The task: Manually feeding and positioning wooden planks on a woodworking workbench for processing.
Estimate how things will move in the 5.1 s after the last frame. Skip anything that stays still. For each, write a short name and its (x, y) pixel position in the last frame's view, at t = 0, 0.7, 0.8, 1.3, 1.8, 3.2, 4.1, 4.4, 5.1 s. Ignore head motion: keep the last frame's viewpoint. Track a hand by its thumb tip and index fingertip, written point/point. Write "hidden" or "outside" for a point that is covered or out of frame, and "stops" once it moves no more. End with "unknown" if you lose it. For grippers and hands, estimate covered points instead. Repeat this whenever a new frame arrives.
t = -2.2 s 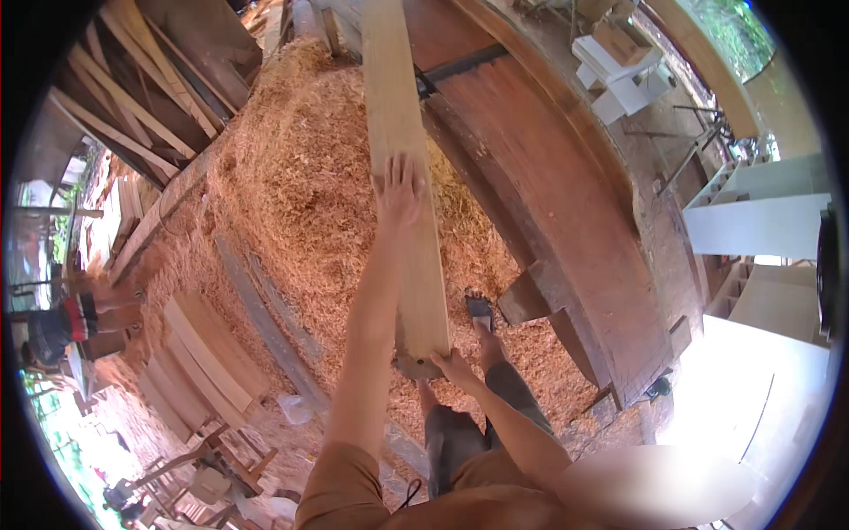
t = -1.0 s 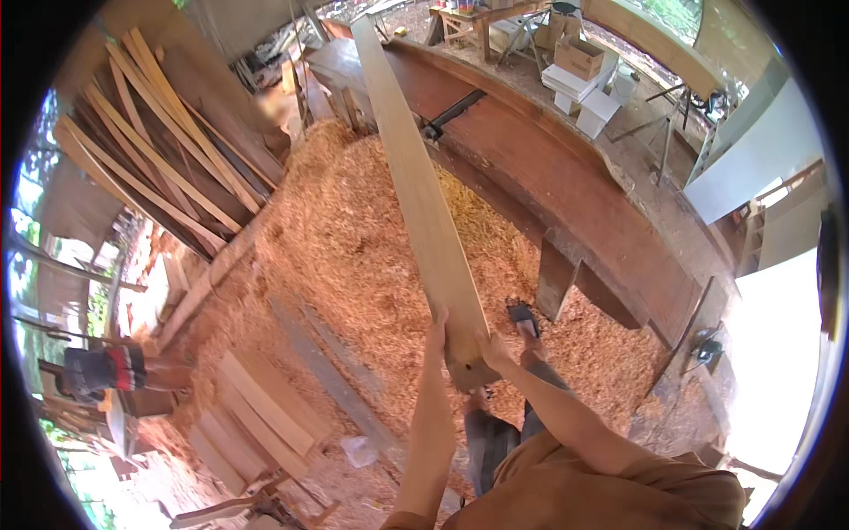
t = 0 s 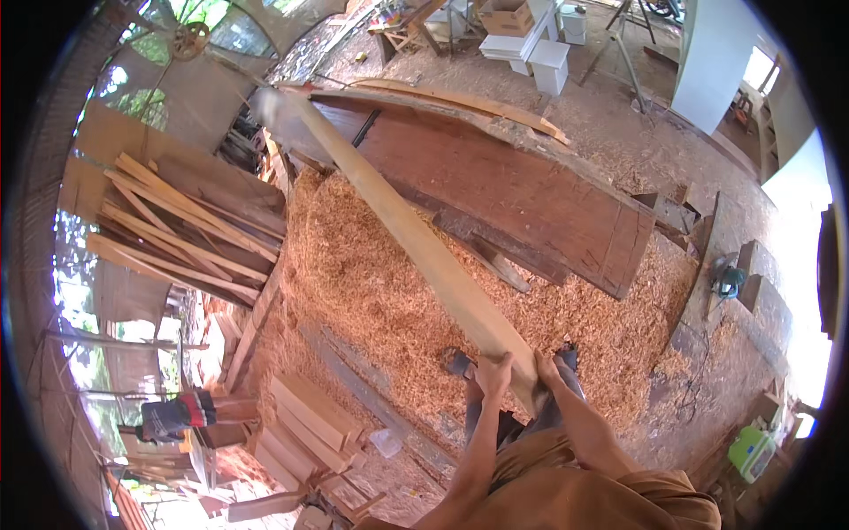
long pale wooden plank: (395, 219) (404, 189) (393, 180) (420, 172) (531, 154) (620, 227) (616, 199) (618, 204) (571, 174)
left hand: (519, 347)/(499, 348) (507, 312)/(499, 311) (497, 285)/(481, 283) (518, 238)/(481, 239) (618, 210)/(586, 214) (702, 278)/(674, 276) (557, 155)/(520, 161) (562, 161)/(522, 164) (484, 127)/(465, 138)
right hand: (543, 348)/(542, 348) (538, 344)/(548, 329) (529, 351)/(545, 325) (564, 326)/(572, 304) (683, 273)/(682, 251) (768, 357)/(771, 337) (731, 302)/(730, 279) (729, 306)/(727, 285) (705, 285)/(704, 259)

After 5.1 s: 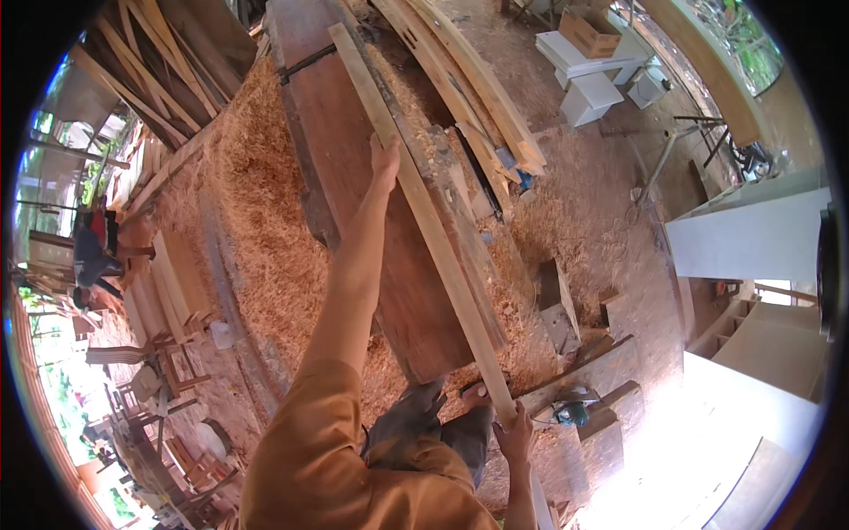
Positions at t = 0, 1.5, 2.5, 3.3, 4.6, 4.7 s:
long pale wooden plank: (438, 245) (412, 150) (394, 118) (389, 91) (373, 70) (370, 60)
left hand: (395, 136)/(374, 133) (386, 72)/(365, 73) (378, 76)/(372, 79) (381, 73)/(372, 76) (393, 79)/(373, 84) (392, 71)/(372, 76)
right hand: (499, 425)/(518, 405) (454, 263)/(479, 254) (411, 166)/(429, 155) (394, 120)/(407, 106) (353, 38)/(370, 22) (353, 32)/(366, 15)

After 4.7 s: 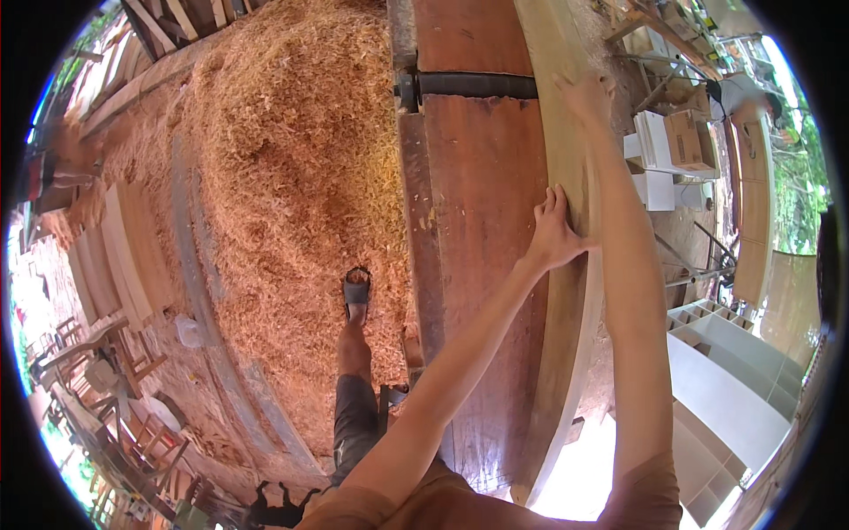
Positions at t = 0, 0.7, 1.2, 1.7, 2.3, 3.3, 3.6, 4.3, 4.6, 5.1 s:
long pale wooden plank: (568, 166) (561, 221) (576, 192) (576, 178) (559, 113) (559, 110) (562, 90) (548, 41) (538, 6) outside
left hand: (600, 247)/(551, 185) (575, 303)/(538, 251) (583, 225)/(549, 186) (557, 389)/(543, 343) (586, 284)/(547, 223) (590, 206)/(547, 160) (540, 167)/(513, 137) (430, 197)/(399, 174) (427, 197)/(397, 179) (340, 236)/(332, 221)
right hand: (563, 79)/(598, 70) (534, 441)/(554, 438) (547, 392)/(570, 394) (569, 263)/(598, 263) (561, 115)/(595, 111) (566, 234)/(589, 226) (564, 159)/(594, 149) (547, 53)/(576, 48) (538, 20)/(566, 15) (531, 30)/(557, 21)

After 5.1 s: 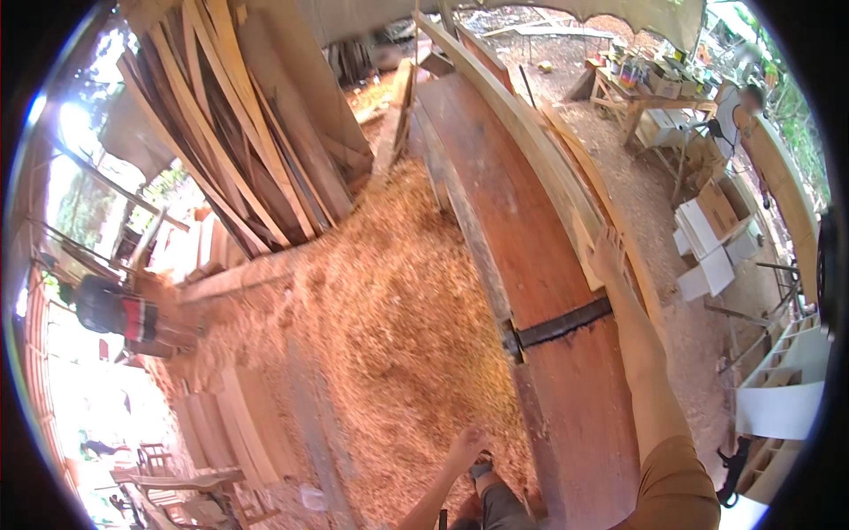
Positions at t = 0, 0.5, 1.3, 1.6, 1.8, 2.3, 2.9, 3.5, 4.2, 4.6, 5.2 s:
long pale wooden plank: (533, 146) (529, 129) (500, 125) (469, 144) (467, 190) (466, 382) (468, 507) outside outside outside outside
left hand: (484, 441)/(475, 429) (411, 479)/(406, 477) (395, 497)/(390, 489) (410, 466)/(406, 457) (420, 435)/(422, 428) (451, 502)/(467, 496) outside outside outside outside outside
right hand: (591, 248)/(607, 228) (593, 249)/(610, 231) (534, 247)/(553, 234) (497, 280)/(523, 266) (478, 334)/(516, 312) (462, 516)/(479, 499) outside outside outside outside unknown

